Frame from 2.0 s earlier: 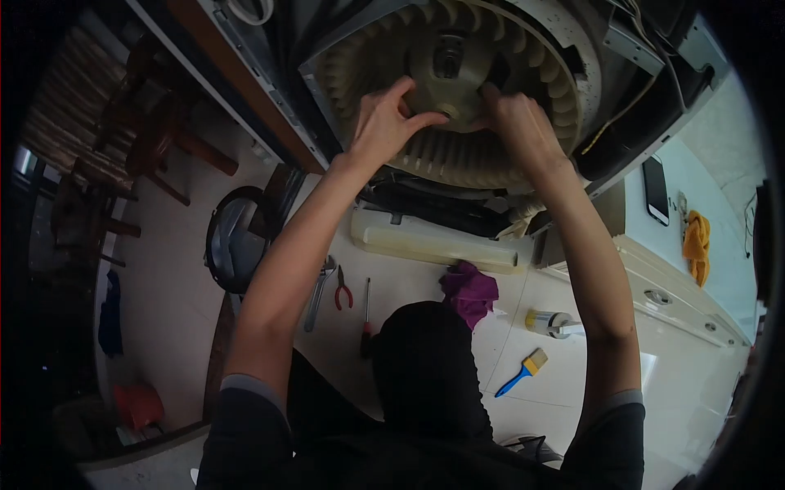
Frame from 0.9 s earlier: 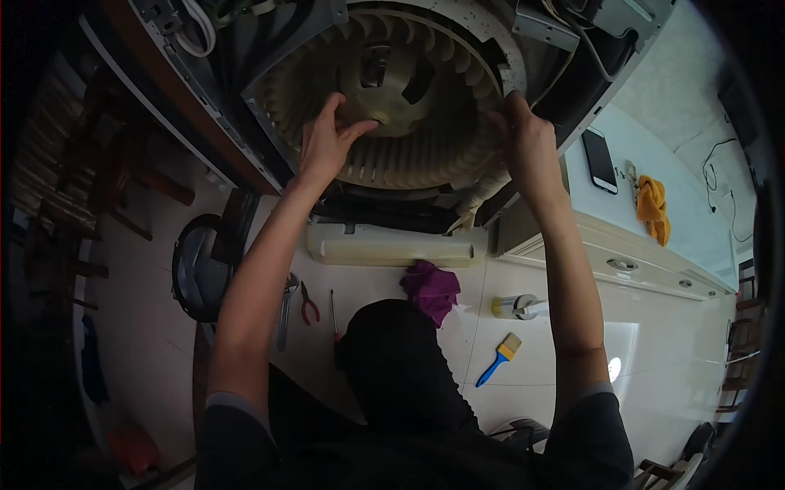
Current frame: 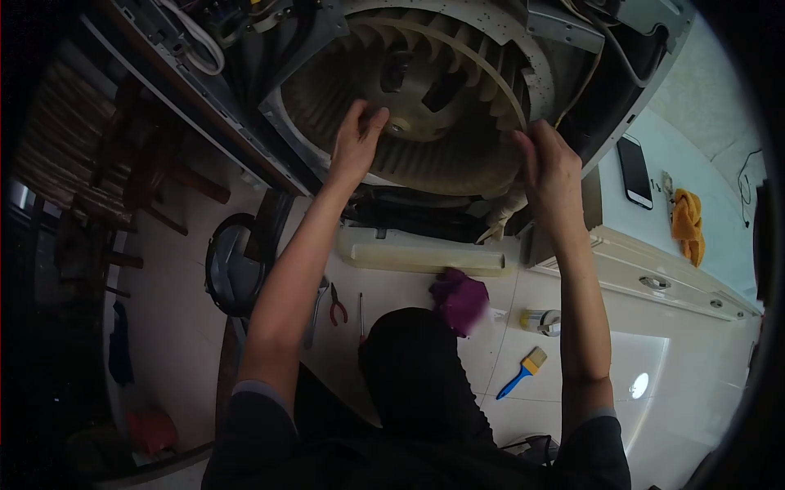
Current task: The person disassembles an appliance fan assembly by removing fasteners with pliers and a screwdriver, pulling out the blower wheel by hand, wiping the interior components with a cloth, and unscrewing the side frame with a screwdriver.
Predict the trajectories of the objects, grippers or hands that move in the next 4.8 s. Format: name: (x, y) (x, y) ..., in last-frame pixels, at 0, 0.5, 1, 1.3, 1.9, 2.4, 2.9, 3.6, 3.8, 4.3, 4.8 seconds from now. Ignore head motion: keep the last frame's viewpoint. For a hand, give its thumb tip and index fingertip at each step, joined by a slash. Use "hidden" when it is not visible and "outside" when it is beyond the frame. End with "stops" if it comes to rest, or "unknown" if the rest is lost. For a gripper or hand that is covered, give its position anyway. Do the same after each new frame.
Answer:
beige blower wheel: (407, 103) (402, 105) (434, 111) (455, 116) (459, 114) (440, 107) (426, 104) (434, 108) (437, 109) (430, 104) (415, 109)
left hand: (385, 112)/(377, 109) (360, 96)/(374, 93) (305, 65)/(284, 70) (309, 65)/(299, 68) (305, 65)/(292, 70) (322, 157)/(326, 161) (359, 133)/(350, 117) (290, 55)/(331, 38) (290, 61)/(316, 43) (317, 75)/(337, 64) (342, 49)/(344, 42)

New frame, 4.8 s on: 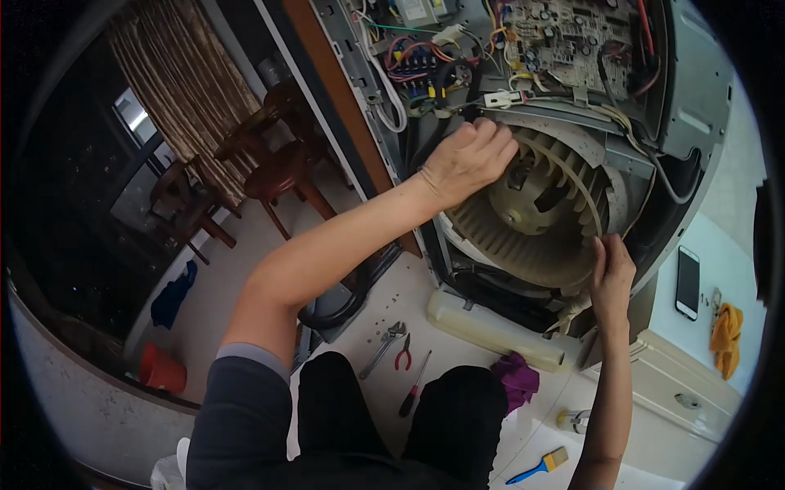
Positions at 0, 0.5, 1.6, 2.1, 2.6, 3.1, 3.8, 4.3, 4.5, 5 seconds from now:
left hand: (493, 152)/(495, 148) (486, 156)/(486, 154) (466, 243)/(466, 243) (483, 232)/(472, 222) (548, 222)/(492, 176) (552, 220)/(494, 173) (548, 207)/(505, 159) (546, 220)/(519, 171) (542, 222)/(521, 174) (532, 223)/(509, 173)
right hand: (599, 242)/(603, 246) (599, 242)/(603, 247) (595, 240)/(600, 249) (591, 242)/(601, 251) (594, 251)/(599, 249) (596, 249)/(600, 246) (598, 237)/(602, 235) (590, 261)/(596, 265) (592, 246)/(597, 242) (536, 220)/(543, 214)

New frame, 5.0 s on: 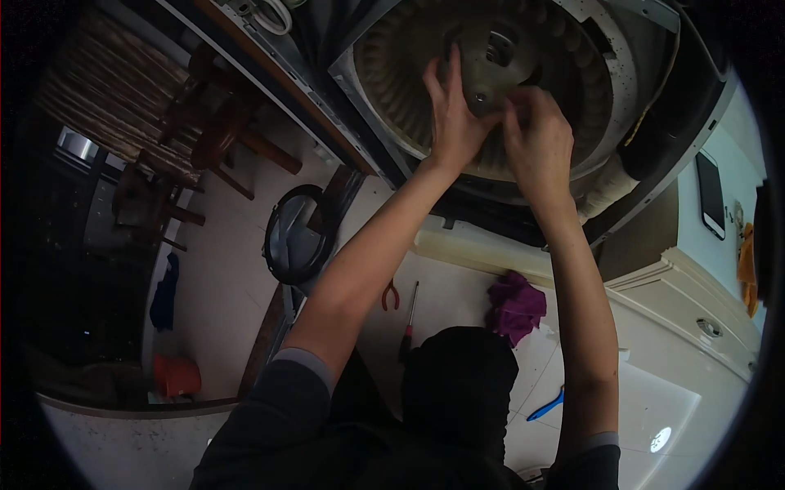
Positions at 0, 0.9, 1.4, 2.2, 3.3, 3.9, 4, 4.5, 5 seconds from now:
beige blower wheel: (483, 81) (487, 83) (495, 83) (489, 89) (497, 99) (502, 99) (499, 102) (488, 99) (489, 100)
left hand: (505, 111)/(456, 47) (497, 111)/(460, 63) (382, 30)/(371, 23) (368, 28)/(363, 24) (413, 5)/outside (412, 3)/outside (416, 1)/outside (396, 6)/outside (403, 64)/(413, 38)
right hand: (509, 104)/(517, 94) (493, 116)/(516, 97) (486, 114)/(517, 102) (474, 116)/(510, 110) (482, 120)/(516, 111) (482, 118)/(515, 113) (478, 120)/(514, 114) stops

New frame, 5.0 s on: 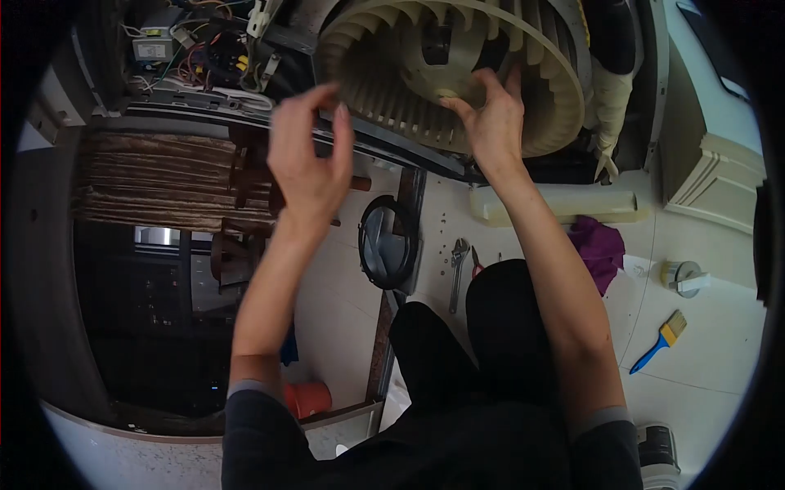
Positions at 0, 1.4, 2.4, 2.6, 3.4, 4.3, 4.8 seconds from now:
beige blower wheel: (449, 73) (445, 60) (442, 69) (442, 75) (384, 103) (451, 73) (436, 66)
left hand: (338, 102)/(332, 80) (307, 64)/(302, 47) (308, 62)/(329, 41) (311, 60)/(330, 37) (333, 71)/(324, 59) (312, 58)/(318, 46) (315, 52)/(324, 27)
right hand: (448, 99)/(475, 76) (449, 101)/(480, 78) (449, 98)/(474, 77) (451, 103)/(473, 78) (418, 21)/outside outside (551, 123)/(579, 97)

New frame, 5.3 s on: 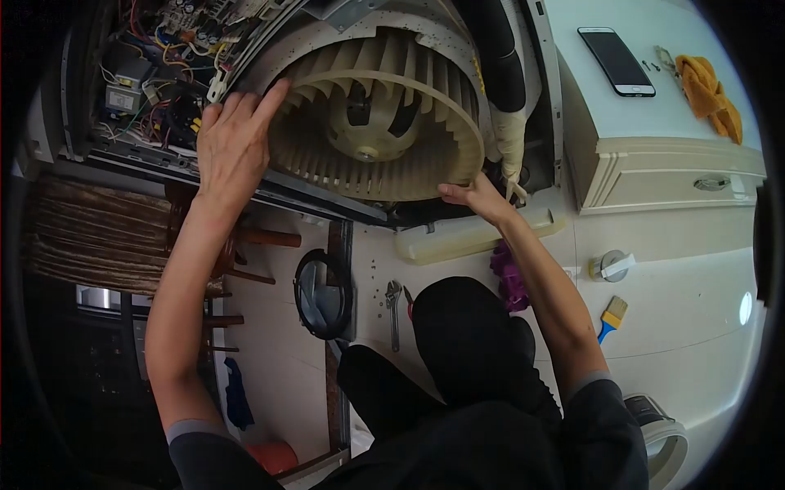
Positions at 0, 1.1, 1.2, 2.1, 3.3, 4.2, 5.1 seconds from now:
beige blower wheel: (374, 130) (355, 119) (355, 119) (362, 120) (361, 118) (369, 118) (368, 118)
left hand: (261, 116)/(287, 78) (266, 111)/(290, 79) (264, 112)/(289, 78) (345, 120)/(350, 127) (360, 118)/(346, 125) (364, 122)/(352, 134) (260, 113)/(258, 102)
right hand: (444, 189)/(443, 171) (415, 189)/(410, 182) (416, 135)/(415, 112) (403, 85)/(394, 67) (397, 82)/(386, 65) (397, 79)/(384, 61) (409, 73)/(402, 56)

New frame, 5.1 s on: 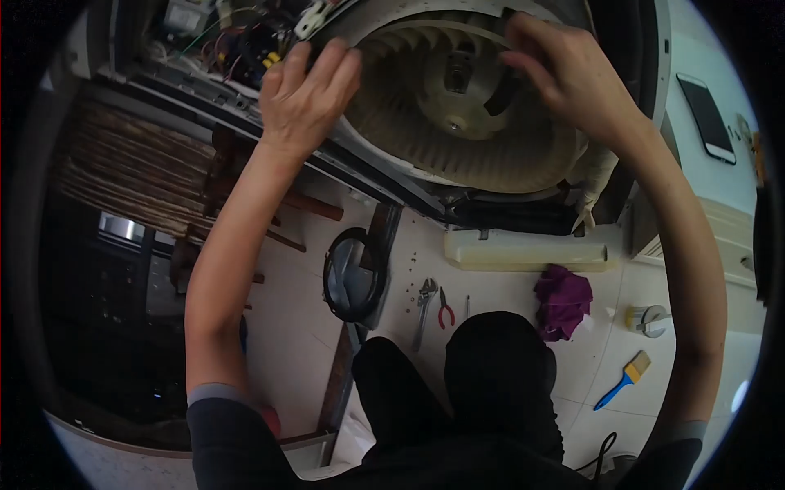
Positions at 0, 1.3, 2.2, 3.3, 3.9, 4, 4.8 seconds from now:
purple cloth: (562, 301) (562, 301) (562, 301) (555, 340) (531, 391) (524, 395) (447, 234)
left hand: (350, 64)/(352, 50) (378, 122)/(386, 120) (358, 127)/(369, 117) (466, 343)/(459, 336) (480, 334)/(474, 335) (501, 367)/(505, 377) (475, 215)/(477, 202)
right hand: (530, 67)/(526, 47) (554, 96)/(556, 77) (558, 98)/(564, 80) (586, 331)/(590, 324) (593, 396)/(574, 377) (550, 404)/(537, 377) (543, 132)/(568, 117)

